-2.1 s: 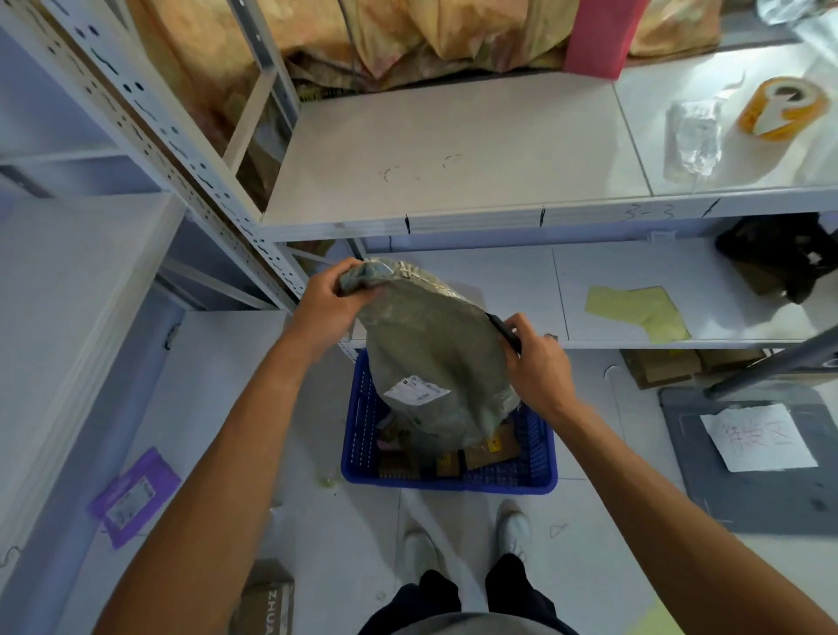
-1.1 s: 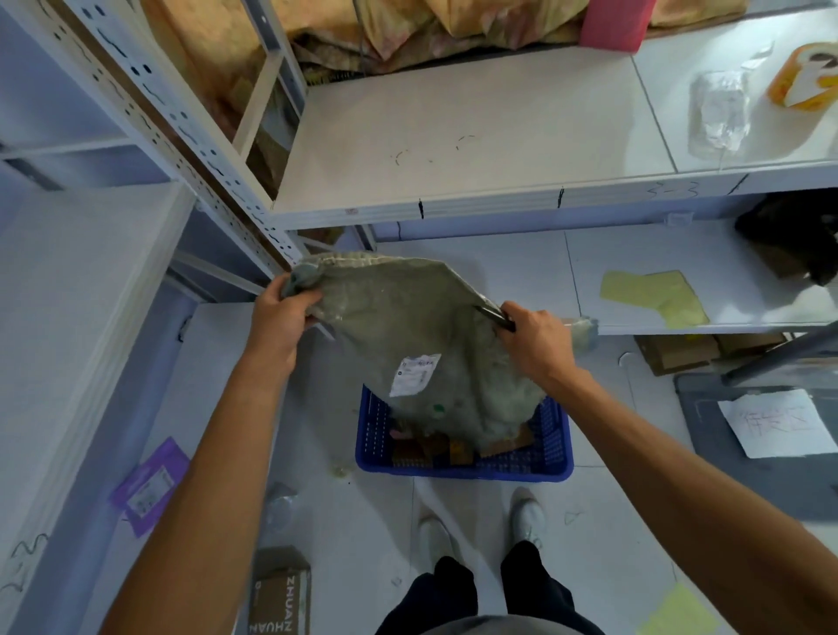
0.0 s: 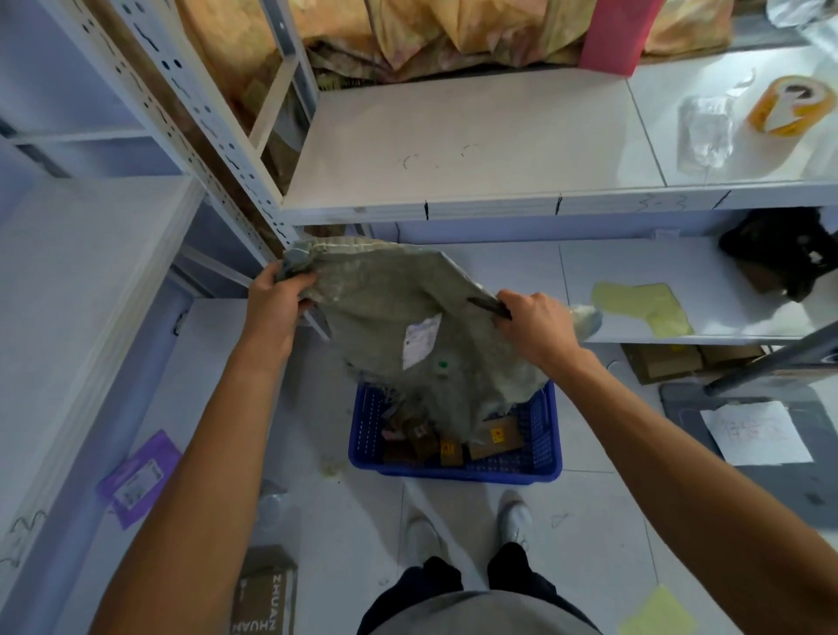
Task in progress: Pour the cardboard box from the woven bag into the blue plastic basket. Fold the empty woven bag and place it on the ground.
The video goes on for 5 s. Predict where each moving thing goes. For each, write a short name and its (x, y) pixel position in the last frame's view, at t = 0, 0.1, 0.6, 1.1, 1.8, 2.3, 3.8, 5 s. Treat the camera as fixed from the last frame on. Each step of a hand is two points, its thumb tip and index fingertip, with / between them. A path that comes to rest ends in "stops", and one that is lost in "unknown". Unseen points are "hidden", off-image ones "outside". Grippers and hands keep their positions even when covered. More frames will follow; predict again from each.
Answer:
gray-green woven bag: (422, 334) (425, 327) (429, 325) (426, 346) (421, 333) (463, 334) (410, 299) (404, 242)
black pen-like cutter: (488, 306) (493, 298) (498, 296) (521, 334) (544, 328) (569, 266) hidden (494, 214)
left hand: (313, 274)/(310, 256) (313, 271)/(310, 253) (320, 271)/(317, 254) (316, 264)/(312, 244) (323, 245)/(315, 240) (349, 252)/(337, 246) (380, 192)/(404, 181) (325, 84)/(343, 87)
right hand: (497, 308)/(506, 306) (498, 301)/(510, 302) (503, 296)/(517, 301) (523, 337)/(533, 313) (554, 327)/(557, 321) (566, 281)/(581, 303) (463, 250)/(473, 138) (436, 219)/(445, 200)

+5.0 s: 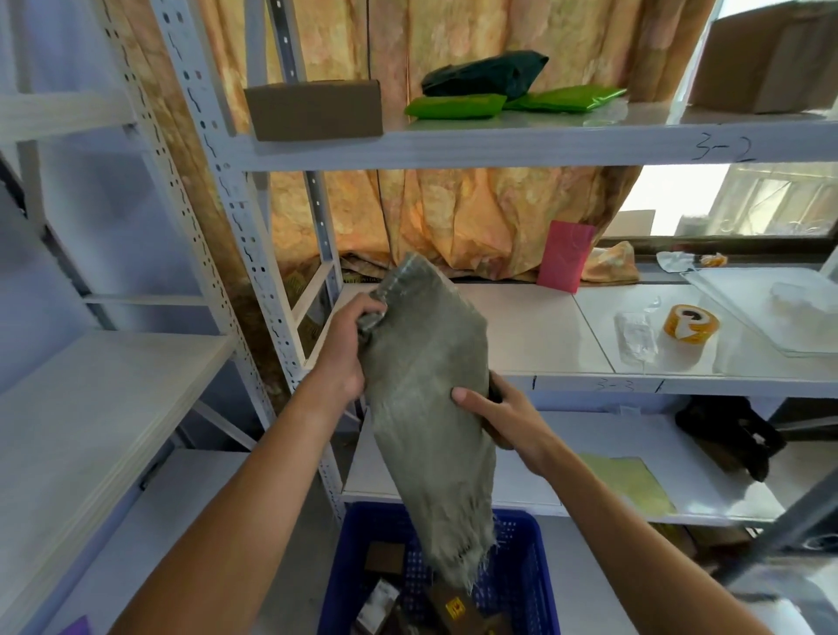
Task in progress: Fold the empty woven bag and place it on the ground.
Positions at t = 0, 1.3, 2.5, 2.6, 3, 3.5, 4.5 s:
gray-green woven bag: (429, 406) (441, 498) (438, 545) (439, 559) (454, 537) (638, 591) (685, 586)
black pen-like cutter: (494, 390) (506, 383) (499, 412) (499, 424) (516, 494) (667, 535) (718, 565)
left hand: (389, 305)/(401, 308) (417, 395)/(407, 393) (446, 513)/(434, 449) (444, 530)/(434, 478) (447, 507)/(440, 489) (644, 569)/(605, 537) (684, 587)/(657, 573)
right hand: (453, 391)/(456, 377) (466, 386)/(478, 350) (472, 438)/(492, 453) (470, 445)/(489, 464) (490, 497)/(506, 494) (643, 544)/(654, 522) (701, 566)/(710, 575)

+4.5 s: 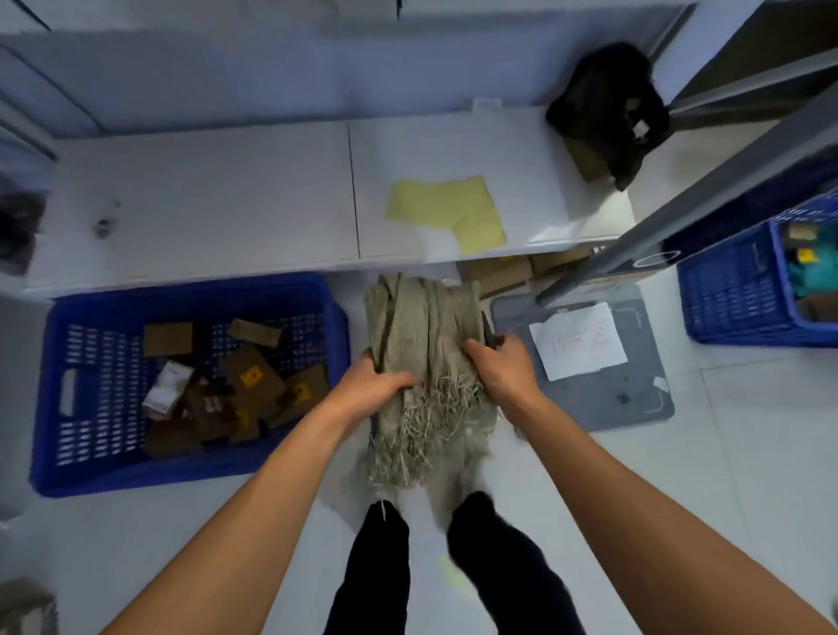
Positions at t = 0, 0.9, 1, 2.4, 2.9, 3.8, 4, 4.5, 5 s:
gray-green woven bag: (426, 373) (419, 365) (419, 364) (409, 360) (409, 360) (409, 360) (409, 360) hidden hidden
black pen-like cutter: (488, 333) (444, 346) (446, 346) (87, 380) outside (142, 287) (170, 281) (208, 248) (216, 242)
left hand: (424, 375)/(406, 353) (410, 369)/(401, 364) (413, 368)/(396, 362) outside outside (101, 302)/(114, 303) (149, 284)/(158, 266) (197, 265)/(201, 250) (194, 281)/(199, 268)
right hand: (463, 339)/(478, 343) (438, 350)/(443, 347) (440, 351)/(447, 349) (125, 403)/(135, 440) outside (163, 296)/(171, 289) (188, 285)/(189, 282) (216, 245)/(225, 245) (237, 247)/(244, 239)

